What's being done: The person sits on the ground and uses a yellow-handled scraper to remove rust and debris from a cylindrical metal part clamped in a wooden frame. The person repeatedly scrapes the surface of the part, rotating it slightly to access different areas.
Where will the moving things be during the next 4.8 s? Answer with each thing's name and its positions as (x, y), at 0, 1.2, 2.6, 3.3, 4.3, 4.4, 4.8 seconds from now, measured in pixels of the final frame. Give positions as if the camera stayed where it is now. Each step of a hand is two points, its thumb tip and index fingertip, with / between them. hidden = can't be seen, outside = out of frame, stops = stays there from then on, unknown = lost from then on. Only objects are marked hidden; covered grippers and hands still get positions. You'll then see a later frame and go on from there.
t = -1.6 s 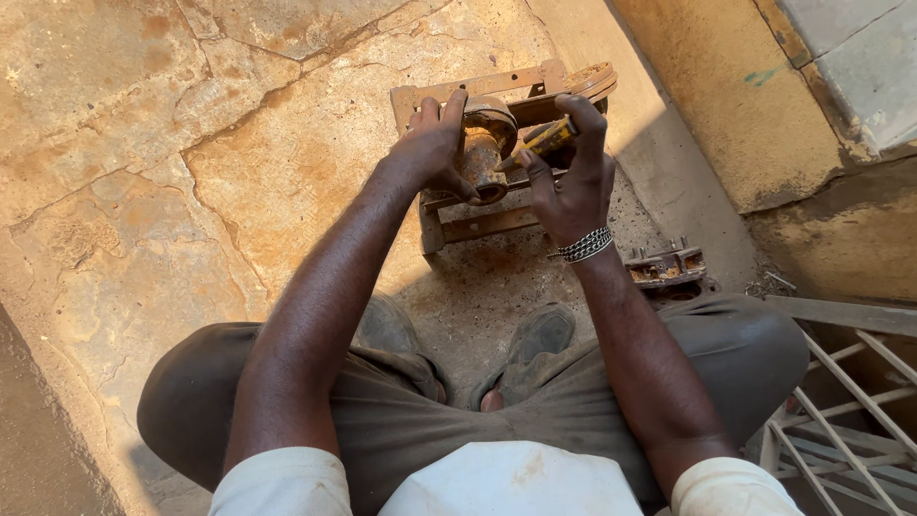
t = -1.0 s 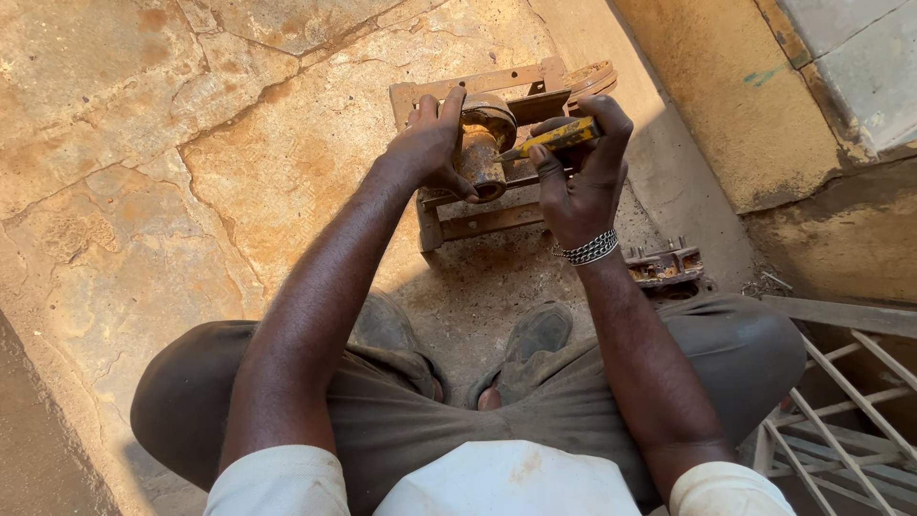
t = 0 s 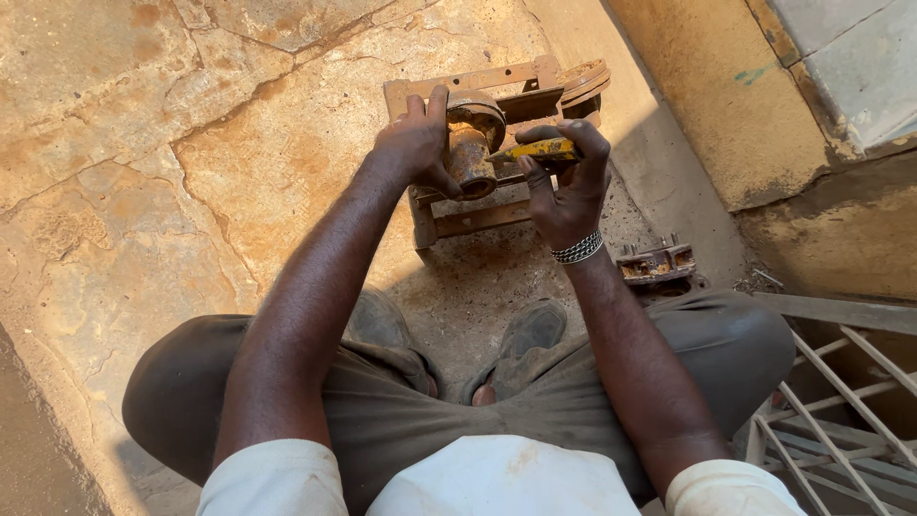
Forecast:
yellow-handled scraper: (536, 149) (561, 144) (533, 144) (517, 144) (533, 135) (515, 137) (538, 124)
left hand: (461, 200)/(437, 88) (455, 205)/(435, 83) (458, 203)/(460, 73) (464, 201)/(469, 71) (461, 196)/(479, 77) stops
right hand: (516, 152)/(545, 125) (540, 133)/(587, 121) (519, 138)/(560, 111) (499, 131)/(535, 100) (510, 131)/(551, 100) (500, 131)/(535, 97) (507, 124)/(549, 88)

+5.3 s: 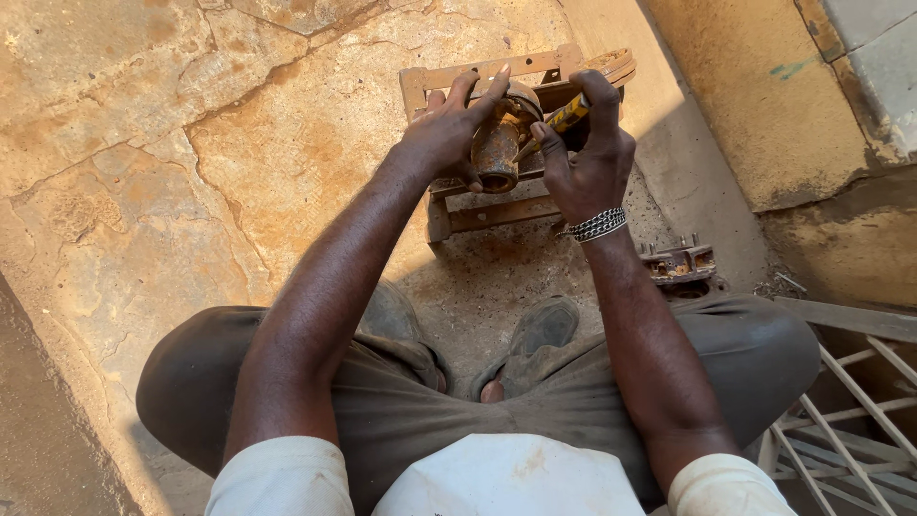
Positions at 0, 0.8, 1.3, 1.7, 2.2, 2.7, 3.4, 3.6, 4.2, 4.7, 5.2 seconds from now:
yellow-handled scraper: (557, 122) (550, 125) (573, 118) (562, 119) (556, 125) (588, 118) (574, 117) (630, 93) (550, 114) (555, 116) (547, 126)
left hand: (480, 190)/(511, 66) (484, 191)/(503, 72) (482, 189)/(502, 73) (484, 190)/(498, 74) (482, 193)/(491, 75) (481, 193)/(490, 79) (484, 189)/(499, 74) (491, 190)/(489, 88) (491, 187)/(496, 81) (496, 190)/(514, 81) (505, 185)/(507, 87)
right hand: (537, 110)/(582, 73) (535, 125)/(577, 85) (557, 111)/(605, 79) (548, 113)/(592, 75) (553, 115)/(605, 83) (557, 114)/(604, 82) (562, 111)/(611, 71) (610, 95)/(686, 78) (549, 100)/(582, 84) (547, 124)/(585, 114) (533, 123)/(562, 108)

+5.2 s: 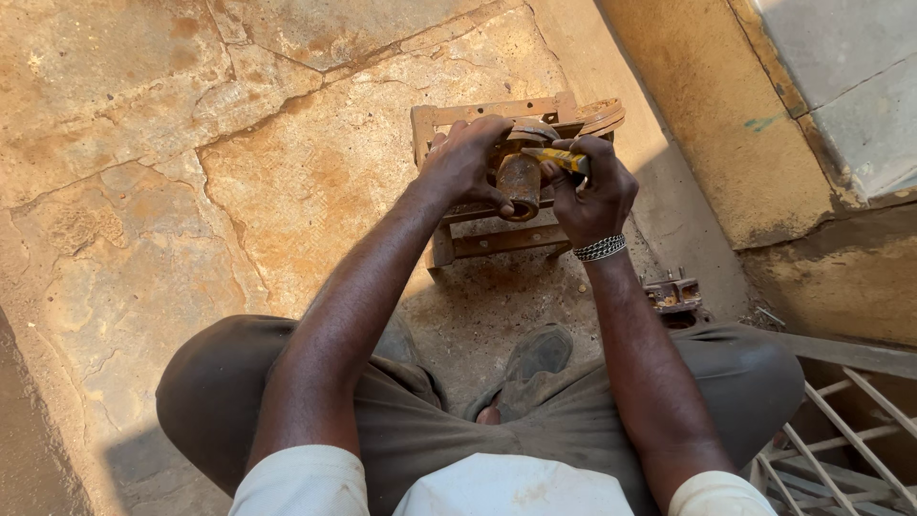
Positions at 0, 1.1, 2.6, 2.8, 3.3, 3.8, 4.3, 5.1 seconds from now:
yellow-handled scraper: (555, 158) (593, 143) (578, 155) (568, 158) (572, 159) (603, 139) (549, 158) (556, 148)
rusty flanged cylindrical metal part: (520, 168) (522, 168) (521, 165) (518, 168) (508, 165) (494, 165) (500, 169) (503, 167)
left hand: (508, 211)/(513, 122) (510, 218)/(522, 120) (509, 211)/(496, 108) (509, 209)/(497, 107) (493, 216)/(476, 124) (481, 215)/(470, 118) (481, 220)/(485, 110) (494, 215)/(490, 111)
right hand: (541, 154)/(569, 142) (589, 147)/(618, 136) (570, 162)/(587, 149) (568, 151)/(584, 141) (567, 156)/(581, 149) (594, 144)/(627, 137) (543, 155)/(566, 142) (550, 148)/(574, 137)

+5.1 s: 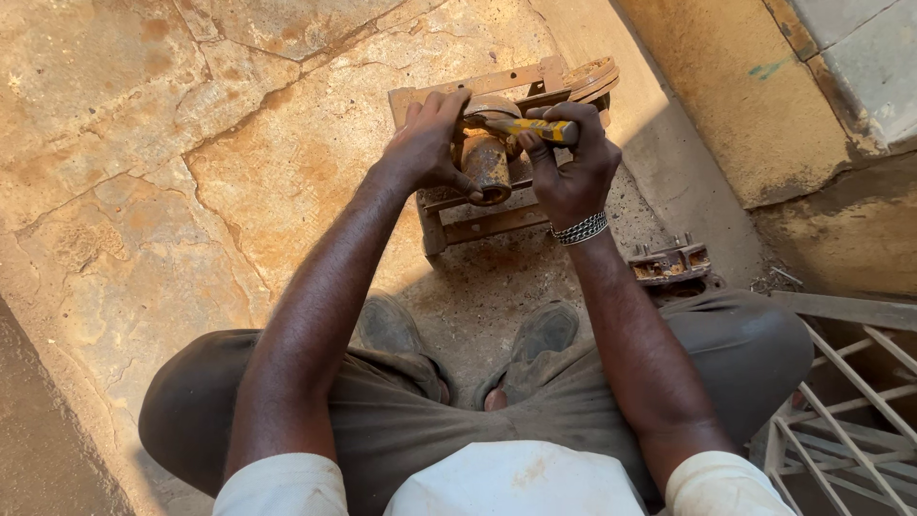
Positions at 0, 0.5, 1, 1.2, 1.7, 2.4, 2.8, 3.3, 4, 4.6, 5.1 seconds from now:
yellow-handled scraper: (527, 129) (515, 137) (565, 114) (523, 136) (551, 130) (536, 134) (553, 127) (558, 120) (556, 151) (539, 177) (580, 129)
left hand: (479, 202)/(467, 92) (482, 202)/(464, 96) (467, 201)/(435, 127) (468, 200)/(433, 104) (471, 208)/(432, 102) (474, 207)/(437, 103) (474, 200)/(437, 98) (469, 199)/(437, 99) (476, 201)/(441, 93) (493, 203)/(452, 100) (492, 214)/(460, 107)
right hand: (520, 129)/(545, 116) (511, 134)/(527, 118) (551, 122)/(572, 111) (513, 128)/(527, 115) (544, 126)/(567, 117) (539, 126)/(553, 116) (551, 117)/(562, 108) (561, 113)/(570, 105) (544, 127)/(546, 123) (525, 147)/(528, 142) (574, 125)/(577, 111)

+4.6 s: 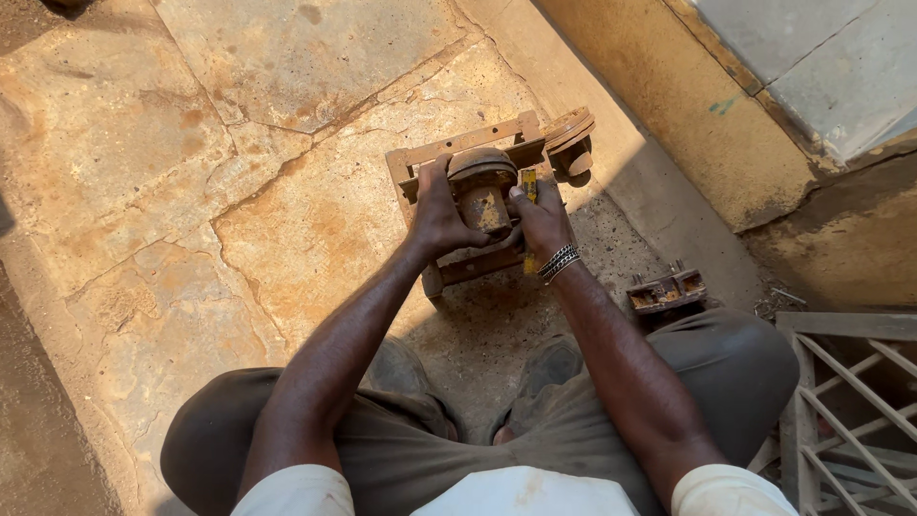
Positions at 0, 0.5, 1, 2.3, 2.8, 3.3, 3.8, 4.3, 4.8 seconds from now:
yellow-handled scraper: (529, 212) (555, 166) (520, 175) (536, 155) (532, 170) (550, 160) (542, 163) (536, 172) (505, 189)
left hand: (489, 238)/(445, 150) (488, 249)/(453, 156) (493, 247)/(453, 151) (497, 245)/(456, 146) (494, 247)/(460, 149) (495, 247)/(461, 148) (496, 246)/(463, 146) (495, 247)/(467, 148) (492, 250)/(473, 147)
right hand: (513, 187)/(517, 182) (549, 163)/(550, 151) (523, 172)/(541, 150) (530, 160)/(553, 123) (541, 167)/(563, 131) (545, 162)/(572, 133) (537, 166)/(559, 132) (539, 171)/(563, 132) (517, 180)/(527, 153)

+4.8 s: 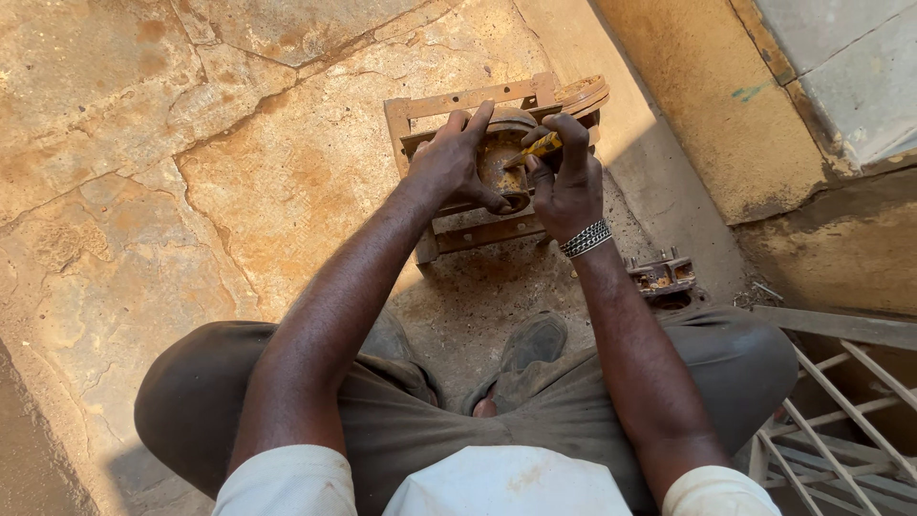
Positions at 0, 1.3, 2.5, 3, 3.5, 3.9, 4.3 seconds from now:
yellow-handled scraper: (536, 149) (551, 142) (534, 150) (524, 160) (521, 166) (550, 142) (559, 139)
right hand: (547, 141)/(569, 110) (548, 140)/(574, 107) (528, 155)/(543, 126) (526, 167)/(537, 136) (525, 164)/(537, 141) (542, 143)/(571, 100) (542, 133)/(595, 91)

